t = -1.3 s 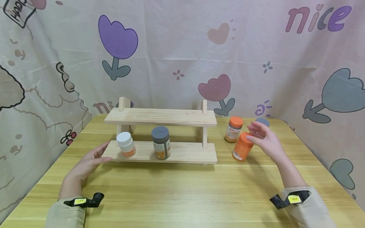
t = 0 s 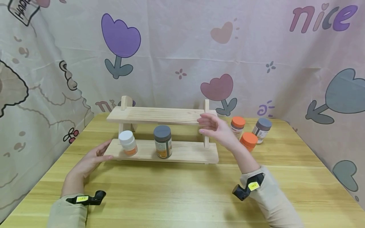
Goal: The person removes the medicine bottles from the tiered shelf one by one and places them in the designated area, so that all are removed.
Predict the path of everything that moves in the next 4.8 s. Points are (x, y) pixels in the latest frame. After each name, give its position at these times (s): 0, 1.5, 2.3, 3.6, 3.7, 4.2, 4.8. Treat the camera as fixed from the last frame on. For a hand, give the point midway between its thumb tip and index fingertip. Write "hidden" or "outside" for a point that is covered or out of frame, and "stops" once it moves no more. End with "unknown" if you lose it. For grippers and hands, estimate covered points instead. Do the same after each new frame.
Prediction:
large grey-lidded medicine bottle: (163, 142) (163, 142) (165, 142) (195, 142) (200, 142) (220, 138) (256, 127)
right hand: (197, 123) (160, 136) (159, 136) (193, 135) (197, 135) (219, 132) (258, 119)

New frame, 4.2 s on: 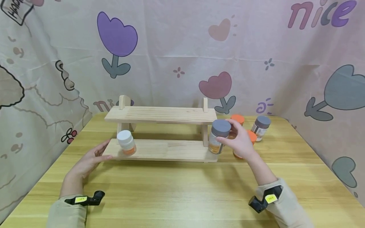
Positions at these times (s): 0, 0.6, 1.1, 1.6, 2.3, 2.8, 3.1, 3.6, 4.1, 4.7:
large grey-lidded medicine bottle: (218, 136) (255, 125) (277, 125) (279, 137) (272, 144) stops
right hand: (218, 130) (257, 118) (279, 118) (282, 130) (275, 137) (274, 138) (274, 138) (279, 131) (275, 120) (241, 114)

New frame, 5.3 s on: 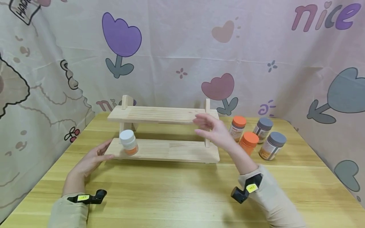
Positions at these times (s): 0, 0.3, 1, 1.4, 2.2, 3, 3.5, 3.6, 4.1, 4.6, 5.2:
small white medicine bottle: (129, 142) (129, 142) (129, 142) (129, 142) (128, 145) (147, 145) (168, 147) (172, 146) (200, 142) (232, 134) (272, 126)
right hand: (191, 124) (169, 128) (136, 138) (126, 138) (118, 142) (139, 142) (162, 143) (166, 142) (196, 137) (230, 128) (274, 121)

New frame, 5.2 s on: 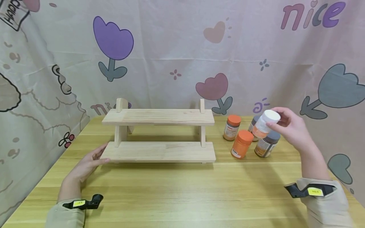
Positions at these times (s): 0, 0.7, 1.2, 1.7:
small white medicine bottle: (266, 124) (300, 127) (297, 138) (291, 145)
right hand: (267, 119) (304, 122) (299, 133) (295, 141)

